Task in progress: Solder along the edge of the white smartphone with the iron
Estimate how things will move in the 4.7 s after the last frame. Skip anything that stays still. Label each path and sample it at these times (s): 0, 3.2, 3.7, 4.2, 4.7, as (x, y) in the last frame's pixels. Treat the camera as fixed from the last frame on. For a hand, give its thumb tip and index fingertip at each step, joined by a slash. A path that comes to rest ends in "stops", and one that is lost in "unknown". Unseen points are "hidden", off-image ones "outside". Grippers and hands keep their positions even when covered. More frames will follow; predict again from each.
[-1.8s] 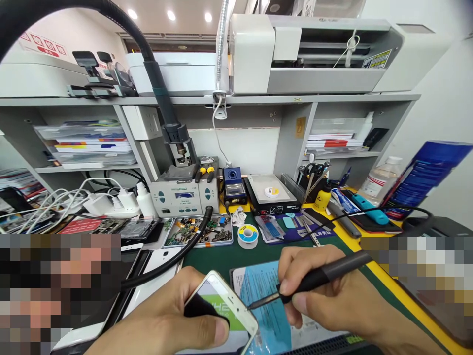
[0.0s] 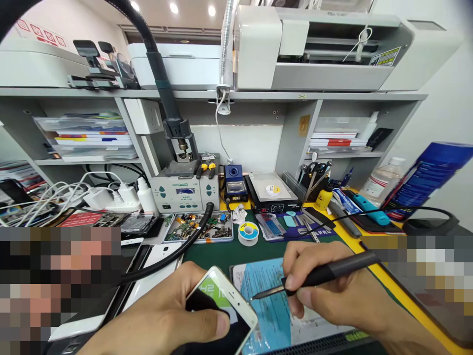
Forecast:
white smartphone with gold edge: (220, 313) hidden hidden hidden (205, 281)
black soldering iron: (318, 276) (337, 249) (337, 249) (339, 246) (335, 255)
right hand: (292, 300)/(293, 293) (301, 258)/(296, 266) (302, 258)/(296, 266) (308, 247)/(312, 267) (305, 258)/(308, 272)

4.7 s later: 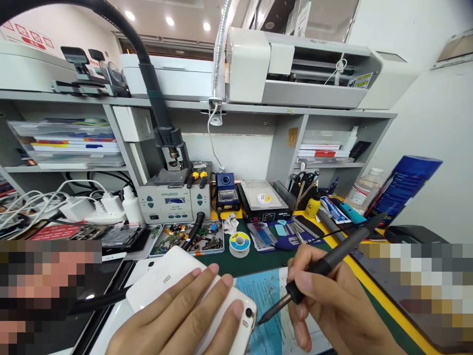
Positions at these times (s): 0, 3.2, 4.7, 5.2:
black soldering iron: (322, 268) (314, 288) (320, 293) (320, 296)
right hand: (294, 273)/(297, 287) (297, 290)/(284, 289) (299, 295)/(289, 295) (301, 301)/(293, 296)

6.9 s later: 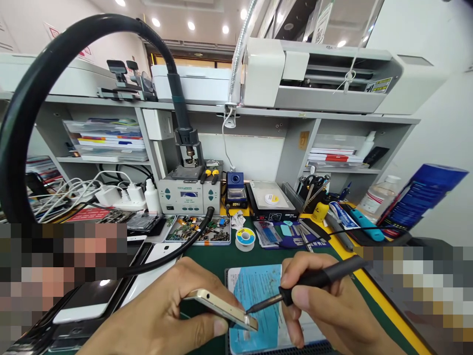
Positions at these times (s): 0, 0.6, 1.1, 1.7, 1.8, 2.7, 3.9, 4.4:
right hand: (295, 289)/(287, 288) (299, 294)/(291, 293) (299, 295)/(290, 294) (300, 296)/(291, 295) (300, 295)/(290, 294) (303, 302)/(293, 298) (300, 298)/(291, 294) (299, 296)/(290, 291)

